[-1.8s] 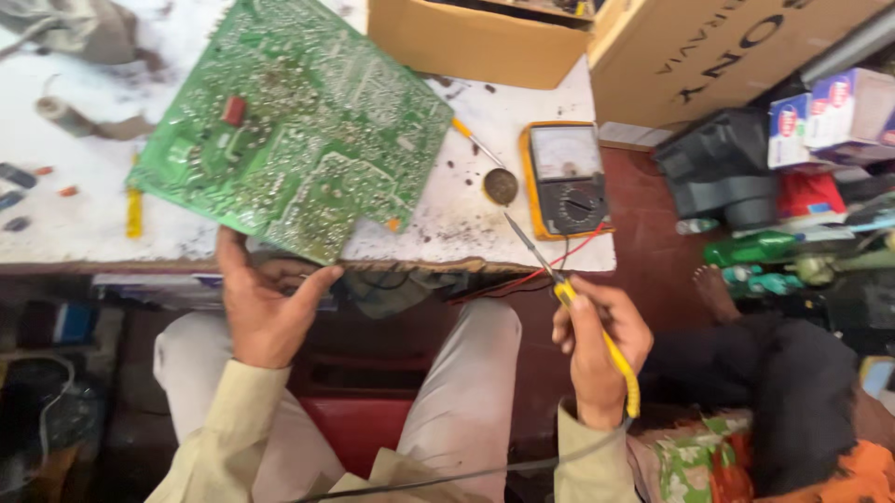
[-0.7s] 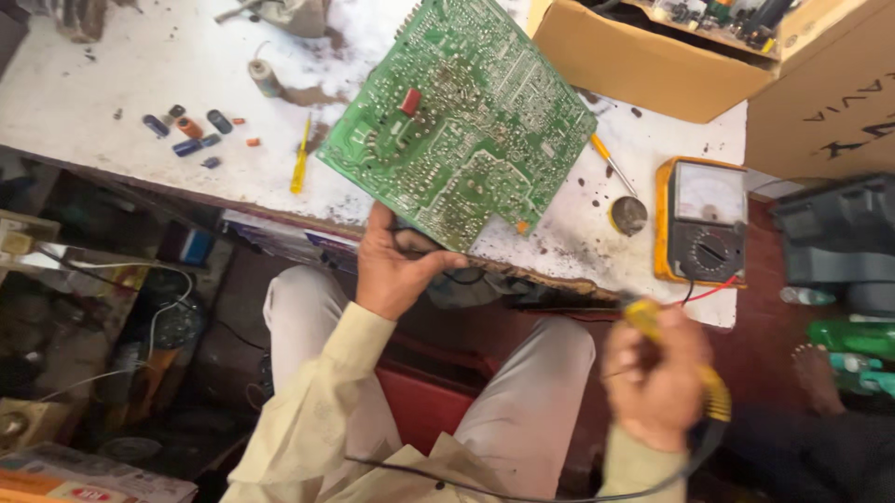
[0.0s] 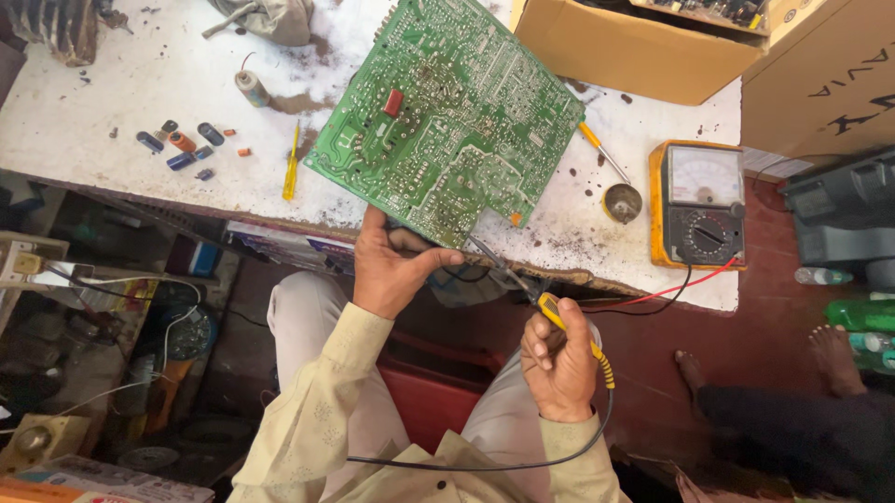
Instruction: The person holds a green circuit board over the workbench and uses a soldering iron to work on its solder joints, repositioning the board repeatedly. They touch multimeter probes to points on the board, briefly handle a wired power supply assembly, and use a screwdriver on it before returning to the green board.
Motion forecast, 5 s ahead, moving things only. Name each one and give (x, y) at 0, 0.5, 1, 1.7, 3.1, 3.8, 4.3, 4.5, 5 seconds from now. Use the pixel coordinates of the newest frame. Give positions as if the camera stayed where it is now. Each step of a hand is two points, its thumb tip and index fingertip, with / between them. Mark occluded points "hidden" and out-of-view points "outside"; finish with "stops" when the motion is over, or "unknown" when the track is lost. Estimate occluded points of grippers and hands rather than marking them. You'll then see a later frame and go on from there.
green circuit board: (446, 119) (446, 116) (447, 115) (451, 113) (446, 107) (421, 94) (415, 109) stops
yellow-handled soldering iron: (551, 307) (550, 308) (549, 308) (551, 307) (615, 321) (422, 171) (405, 159) (451, 164) (425, 179)
left hand: (456, 253)/(409, 193) (459, 252)/(416, 197) (473, 249)/(422, 205) (465, 244)/(436, 215) (466, 235)/(440, 205) (447, 240)/(408, 200) (444, 252)/(406, 214) (445, 252)/(402, 216) (445, 249)/(407, 208)
right hand: (568, 302)/(546, 309) (567, 304)/(548, 310) (568, 309)/(553, 310) (570, 306)/(555, 311) (638, 321)/(616, 314) (420, 198)/(395, 177) (426, 164)/(414, 149) (462, 143)/(450, 154) (454, 167)/(439, 171)

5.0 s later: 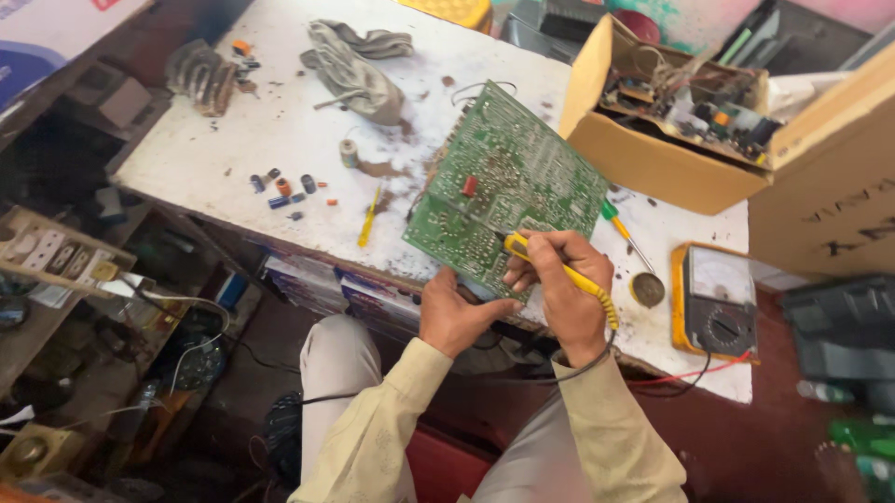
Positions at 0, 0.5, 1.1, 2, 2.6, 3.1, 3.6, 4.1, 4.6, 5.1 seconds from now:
green circuit board: (508, 190) (507, 197) (511, 197) (523, 195) stops
yellow-handled soldering iron: (519, 246) (741, 378) (723, 343) (605, 365) (594, 368) (638, 402) (601, 370) (594, 370) (618, 394) (605, 370)
left hand: (516, 303)/(483, 265) (516, 302)/(490, 271) (522, 301)/(496, 271) (529, 301)/(496, 274) (529, 301)/(500, 280) stops
right hand: (545, 240)/(530, 241) (756, 373)/(749, 373) (730, 332)/(726, 345) (622, 360)/(605, 361) (607, 360)/(595, 368) (655, 394)/(641, 400) (620, 366)/(606, 369) (607, 365)/(595, 373) (640, 397)/(625, 399) (623, 366)/(610, 368)

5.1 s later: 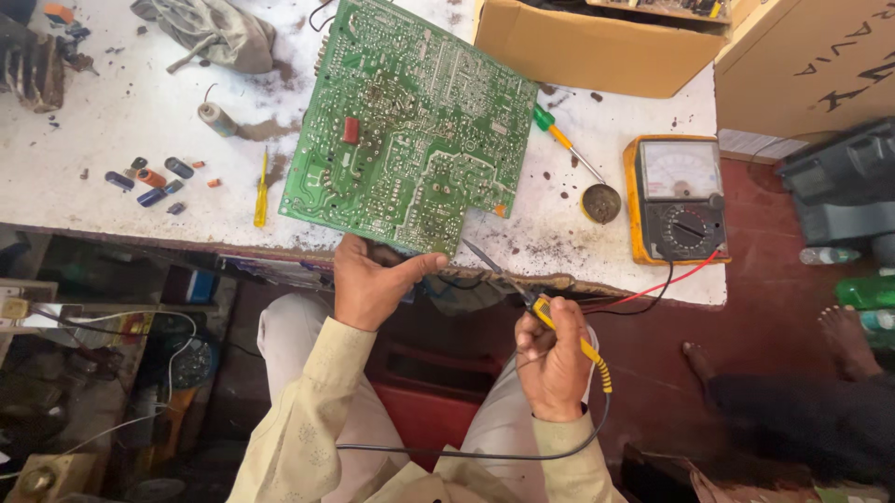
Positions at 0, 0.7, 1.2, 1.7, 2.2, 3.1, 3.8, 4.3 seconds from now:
yellow-handled soldering iron: (544, 310) (534, 306) (536, 319) (558, 322) (536, 308) (536, 311) (535, 312) (607, 330)
right hand: (562, 302)/(549, 306) (552, 299)/(538, 305) (557, 316)/(544, 321) (580, 317)/(566, 319) (555, 301)/(540, 307) (553, 304)/(542, 311) (551, 305)/(541, 316) (631, 330)/(611, 338)

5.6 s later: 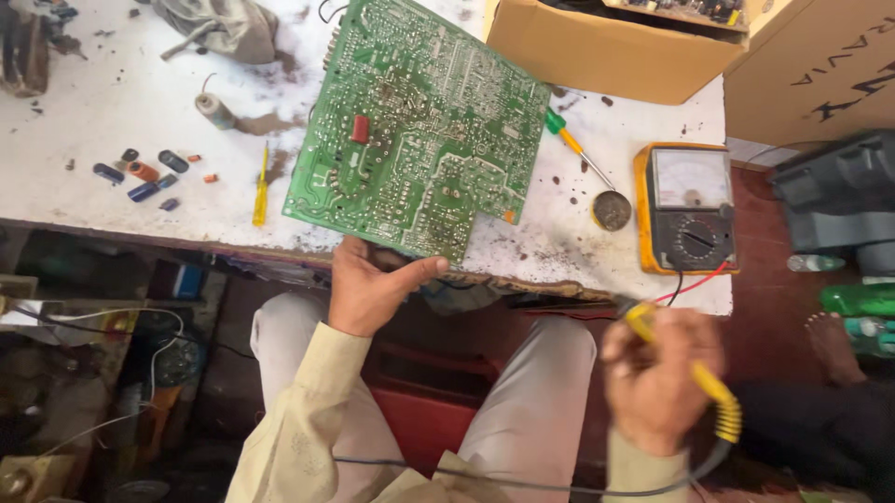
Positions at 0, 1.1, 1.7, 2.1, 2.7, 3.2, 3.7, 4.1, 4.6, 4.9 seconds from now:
green circuit board: (418, 131) (426, 134) (431, 137) (430, 136) (429, 136) (434, 139) stops
yellow-handled soldering iron: (642, 320) (545, 325) (584, 335) (553, 324) (547, 329) (603, 343) (555, 320) (552, 327) (605, 336) (555, 320)
left hand: (438, 262)/(412, 228) (446, 264)/(424, 238) (448, 270)/(423, 236) (450, 268)/(432, 247) (450, 267)/(427, 243) (451, 270)/(425, 234) (453, 263)/(430, 235) stops
right hand: (667, 314)/(659, 320) (560, 316)/(547, 325) (604, 333)/(585, 333) (571, 318)/(558, 326) (563, 321)/(556, 333) (620, 335)/(606, 341) (574, 312)/(562, 323) (570, 318)/(557, 324) (622, 330)/(610, 333) (575, 314)/(564, 318)

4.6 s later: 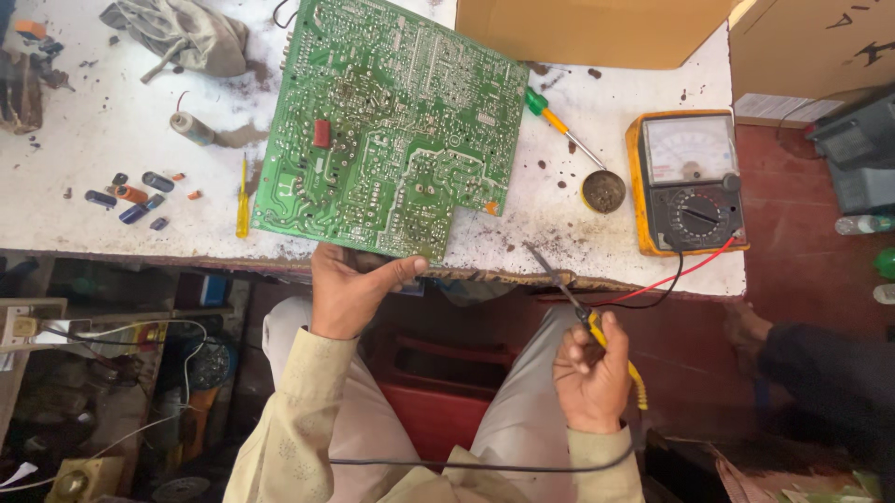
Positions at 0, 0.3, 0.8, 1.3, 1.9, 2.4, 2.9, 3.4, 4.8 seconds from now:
green circuit board: (389, 126) (388, 126) (384, 125) (386, 129) (389, 130) (387, 129) (380, 127) (380, 129) (357, 131)
yellow-handled soldering iron: (594, 324) (536, 311) (534, 308) (528, 323) (550, 335) (546, 318) (527, 315) (532, 310) (524, 233)
left hand: (419, 261)/(398, 235) (420, 258)/(397, 231) (417, 256)/(394, 230) (417, 262)/(393, 229) (419, 264)/(398, 237) (418, 261)/(396, 232) (415, 260)/(390, 231) (412, 263)/(387, 230) (363, 258)/(343, 203)
right hand: (612, 317)/(600, 321) (557, 303)/(546, 308) (551, 297)/(538, 307) (550, 315)/(537, 325) (574, 336)/(557, 340) (565, 312)/(555, 320) (545, 307)/(537, 314) (553, 300)/(540, 310) (533, 218)/(538, 229)

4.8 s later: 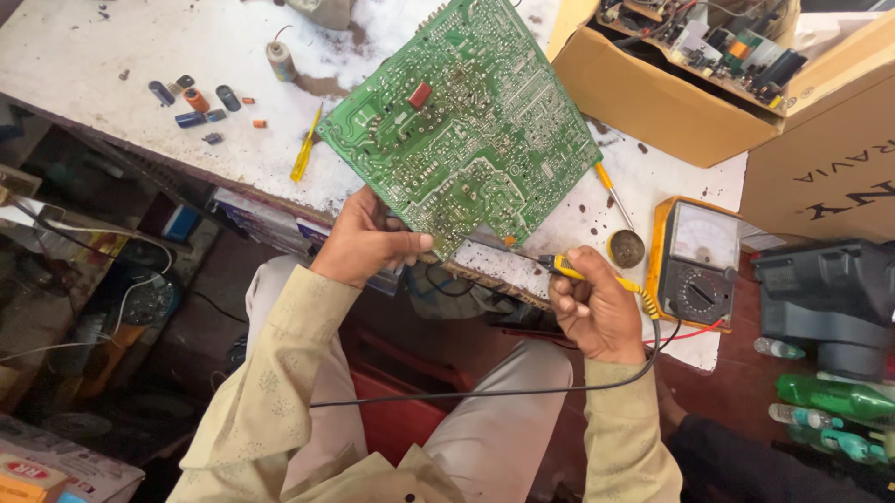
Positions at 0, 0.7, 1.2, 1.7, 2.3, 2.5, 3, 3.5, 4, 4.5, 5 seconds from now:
green circuit board: (461, 129) (457, 130) (455, 140) (453, 150) (454, 139) (455, 137) (463, 136) stops
yellow-handled soldering iron: (565, 264) (568, 260) (586, 326) (601, 383) (676, 331) (671, 320) (561, 346) (540, 345) (538, 356) (529, 362) (526, 364)
left hand: (427, 241)/(420, 186) (425, 243)/(419, 193) (421, 251)/(412, 200) (436, 265)/(421, 230) (447, 261)/(440, 224) (449, 260)/(441, 231) (454, 259)/(440, 239) (456, 259)/(442, 241) (464, 267)/(450, 234) (463, 270)/(447, 231) (460, 269)/(443, 232)
right hand: (578, 254)/(578, 264) (579, 247)/(578, 259) (608, 325)/(596, 336) (621, 391)/(605, 385) (691, 320)/(679, 334) (687, 308)/(677, 326) (585, 342)/(564, 339) (560, 342)/(541, 340) (559, 355)/(540, 352) (548, 360)/(529, 362) (541, 360)/(527, 366)

